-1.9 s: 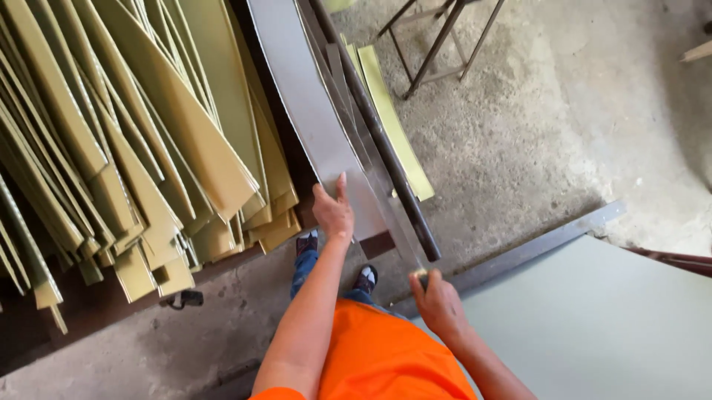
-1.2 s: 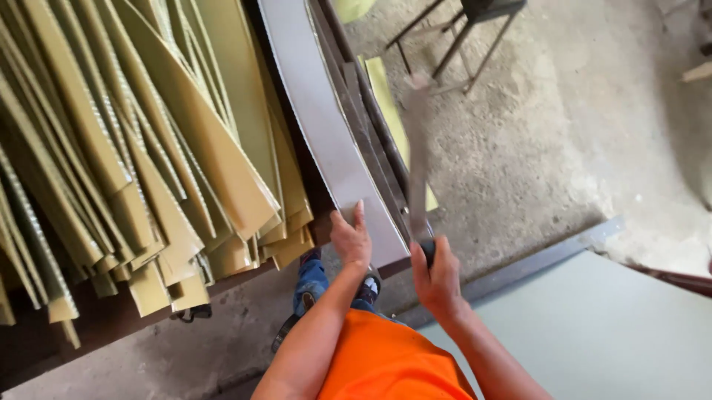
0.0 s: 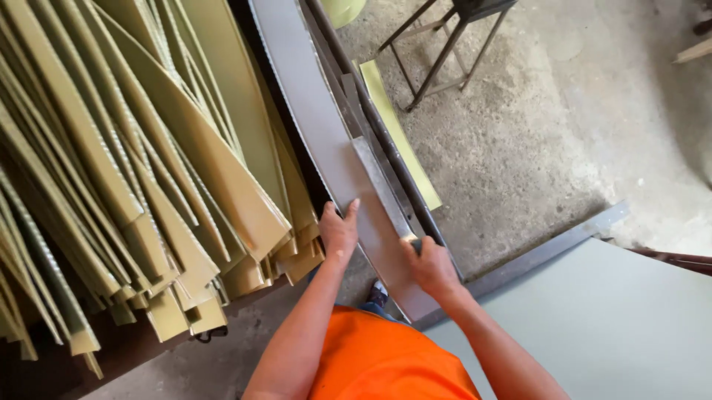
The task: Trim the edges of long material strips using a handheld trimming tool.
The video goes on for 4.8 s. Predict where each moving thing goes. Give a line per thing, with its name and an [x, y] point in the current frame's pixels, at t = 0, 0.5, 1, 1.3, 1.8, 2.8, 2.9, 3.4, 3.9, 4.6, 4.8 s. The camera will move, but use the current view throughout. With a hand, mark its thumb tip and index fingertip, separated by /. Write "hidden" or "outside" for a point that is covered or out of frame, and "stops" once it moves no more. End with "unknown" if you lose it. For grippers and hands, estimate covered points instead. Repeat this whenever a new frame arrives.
long curved grey sheet strip: [325, 139] [324, 137] [325, 141] [351, 188] [348, 185] [369, 206] [371, 207] [371, 210] [389, 248] [387, 242] [389, 242]
flat metal trimming tool with dark handle: [389, 202] [424, 198] [403, 225] [409, 199] [412, 171] [445, 132] [390, 174] [395, 175] [401, 223] [397, 143] [386, 174]
left hand: [358, 201]/[342, 206] [360, 203]/[342, 210] [365, 208]/[348, 214] [349, 179]/[332, 186] [350, 185]/[333, 188] [347, 168]/[327, 174] [347, 168]/[327, 173] [348, 171]/[331, 172] [353, 179]/[334, 179] [344, 154]/[327, 162] [344, 156]/[327, 164]
right hand: [408, 241]/[424, 248] [426, 252]/[443, 261] [421, 263]/[439, 270] [425, 255]/[439, 262] [410, 234]/[426, 242] [424, 223]/[431, 232] [412, 224]/[421, 231] [409, 228]/[424, 239] [419, 265]/[435, 275] [401, 210]/[414, 219] [404, 211]/[419, 222]

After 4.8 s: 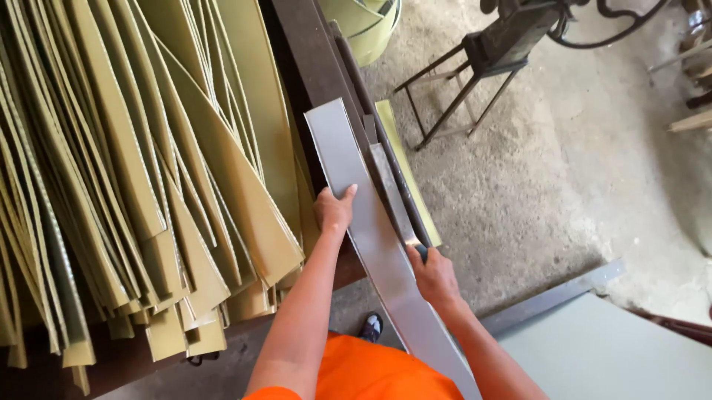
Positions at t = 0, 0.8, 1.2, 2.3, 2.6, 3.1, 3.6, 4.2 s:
long curved grey sheet strip: [392, 273] [391, 265] [394, 265] [392, 252] [403, 301] [363, 301] [305, 99] [319, 116]
flat metal trimming tool with dark handle: [396, 208] [430, 100] [375, 134] [449, 248] [478, 238] [424, 241] [430, 257] [429, 263]
left hand: [355, 185]/[337, 191] [344, 161]/[331, 177] [347, 163]/[332, 178] [346, 159]/[333, 175] [378, 253]/[354, 205] [301, 390]/outside [294, 176]/[296, 194] [305, 156]/[306, 185]
right hand: [411, 246]/[424, 257] [404, 195]/[413, 205] [383, 178]/[396, 189] [444, 298]/[452, 302] [472, 309]/[490, 308] [458, 302]/[474, 300] [446, 312]/[459, 320] [439, 312]/[452, 323]

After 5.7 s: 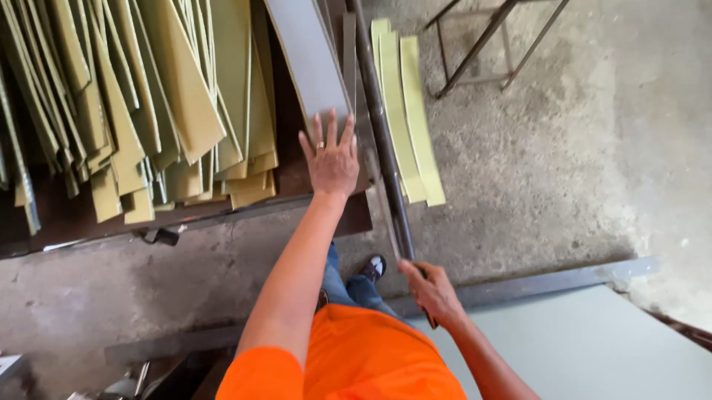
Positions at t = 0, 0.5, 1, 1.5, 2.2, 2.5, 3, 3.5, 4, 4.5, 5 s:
long curved grey sheet strip: [300, 39] [308, 54] [305, 57] [309, 61] [323, 68] [323, 64] [322, 62] [320, 36] [319, 41] [326, 34] [330, 78]
flat metal trimming tool with dark handle: [394, 239] [396, 245] [380, 220] [417, 194] [421, 216] [398, 224] [425, 178] [448, 145] [379, 178] [391, 157] [426, 143]
left hand: [353, 139]/[348, 112] [350, 140]/[348, 113] [347, 142]/[342, 113] [352, 160]/[347, 135] [358, 155]/[355, 128] [358, 154]/[353, 128] [359, 156]/[353, 130] [354, 120]/[348, 94] [354, 124]/[347, 98] [356, 126]/[350, 102] [353, 117]/[349, 97]
right hand: [405, 261]/[404, 275] [406, 273]/[411, 293] [398, 249]/[401, 261] [417, 233]/[415, 254] [423, 242]/[422, 265] [405, 245]/[411, 264] [413, 209]/[410, 236] [434, 179]/[427, 206] [397, 191]/[401, 212] [400, 188]/[406, 212] [423, 176]/[422, 199]

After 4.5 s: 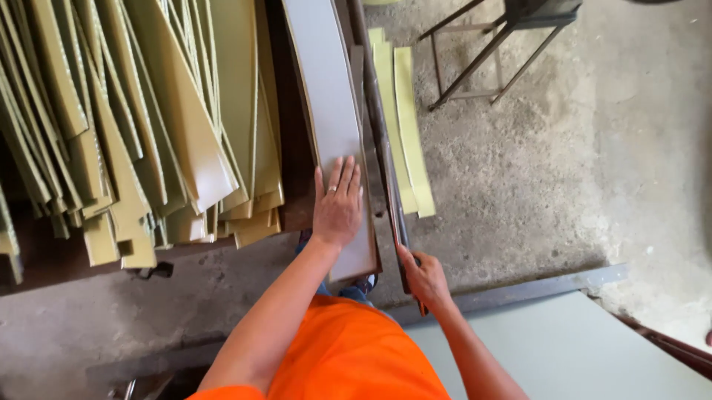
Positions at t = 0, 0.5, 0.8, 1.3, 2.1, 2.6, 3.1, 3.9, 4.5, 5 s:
long curved grey sheet strip: [333, 100] [335, 140] [335, 133] [333, 130] [338, 146] [333, 143] [333, 135] [354, 200] [357, 206] [364, 211]
flat metal trimming tool with dark handle: [393, 217] [429, 209] [380, 249] [430, 187] [423, 188] [416, 150] [413, 227] [471, 301] [405, 247] [411, 229]
left hand: [360, 188]/[355, 164] [357, 179]/[353, 158] [355, 179]/[350, 153] [356, 179]/[351, 154] [343, 127]/[340, 105] [344, 127]/[341, 104] [350, 138]/[340, 114] [365, 180]/[366, 151] [365, 181]/[364, 153] [365, 177]/[358, 149]
right hand: [402, 249]/[406, 271] [425, 243]/[424, 264] [389, 272]/[397, 289] [412, 226]/[412, 252] [424, 212]/[419, 233] [398, 184]/[400, 212] [380, 268]/[398, 281] [452, 337]/[442, 359] [416, 272]/[418, 289] [425, 260]/[426, 279]

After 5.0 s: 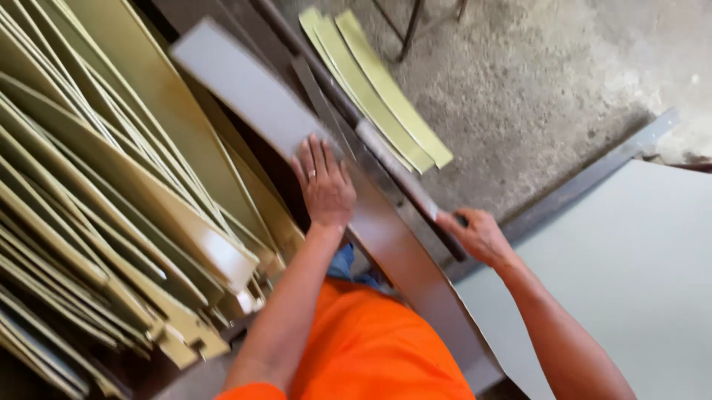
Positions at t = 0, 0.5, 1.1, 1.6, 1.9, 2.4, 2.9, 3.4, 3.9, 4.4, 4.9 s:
long curved grey sheet strip: [362, 200] [355, 196] [363, 216] [391, 248] [403, 276] [413, 279] [411, 278] [393, 256] [386, 251] [394, 266] [404, 267]
flat metal trimming tool with dark handle: [415, 191] [448, 186] [415, 201] [430, 230] [445, 244] [447, 237] [413, 220] [452, 145] [380, 178] [438, 129] [373, 176]
left hand: [345, 167]/[324, 143] [348, 174]/[328, 149] [352, 178]/[331, 153] [374, 210]/[354, 184] [359, 187]/[342, 161] [363, 192]/[347, 166] [362, 194]/[345, 168] [328, 149]/[309, 125] [323, 151]/[304, 125] [321, 146]/[302, 123] [324, 145]/[305, 123]
right hand: [442, 217]/[452, 231] [450, 213]/[457, 241] [431, 212]/[451, 235] [422, 283]/[450, 286] [447, 292]/[467, 300] [457, 261]/[465, 267] [434, 230]/[447, 246] [441, 188]/[444, 213] [405, 199]/[422, 217] [443, 174]/[447, 199] [402, 192]/[425, 206]

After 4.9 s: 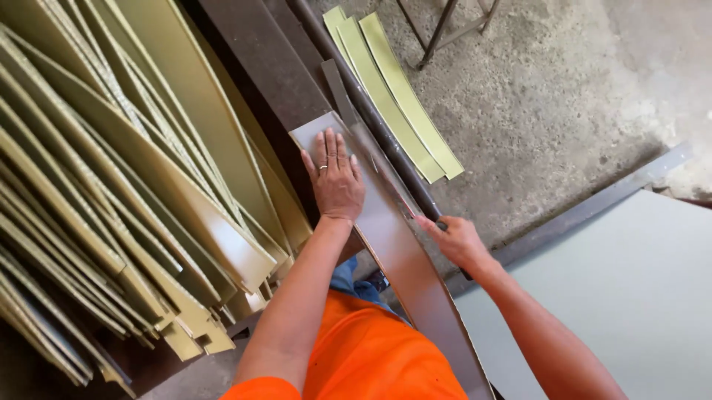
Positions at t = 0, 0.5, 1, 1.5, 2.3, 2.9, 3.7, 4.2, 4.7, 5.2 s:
long curved grey sheet strip: [421, 289] [426, 291] [417, 291] [429, 298] [310, 146] [294, 134] [297, 138] [297, 137] [298, 132] [308, 141]
flat metal trimming tool with dark handle: [398, 194] [425, 145] [390, 163] [453, 239] [385, 247] [403, 245] [414, 273] [418, 247] [418, 271] [395, 232]
left hand: [354, 159]/[338, 136] [357, 163]/[341, 139] [355, 162]/[339, 136] [359, 186]/[343, 170] [318, 202]/[321, 210] [342, 212]/[338, 219] [336, 198]/[331, 211] [336, 198]/[332, 211] [341, 202]/[335, 211] [350, 220]/[345, 227]
right hand: [427, 215]/[446, 230] [435, 189]/[446, 205] [417, 204]/[443, 211] [449, 293]/[463, 293] [408, 305]/[419, 299] [424, 309]/[430, 312] [436, 324]/[449, 332] [432, 318]/[448, 322] [440, 319]/[457, 324] [421, 279]/[438, 286]

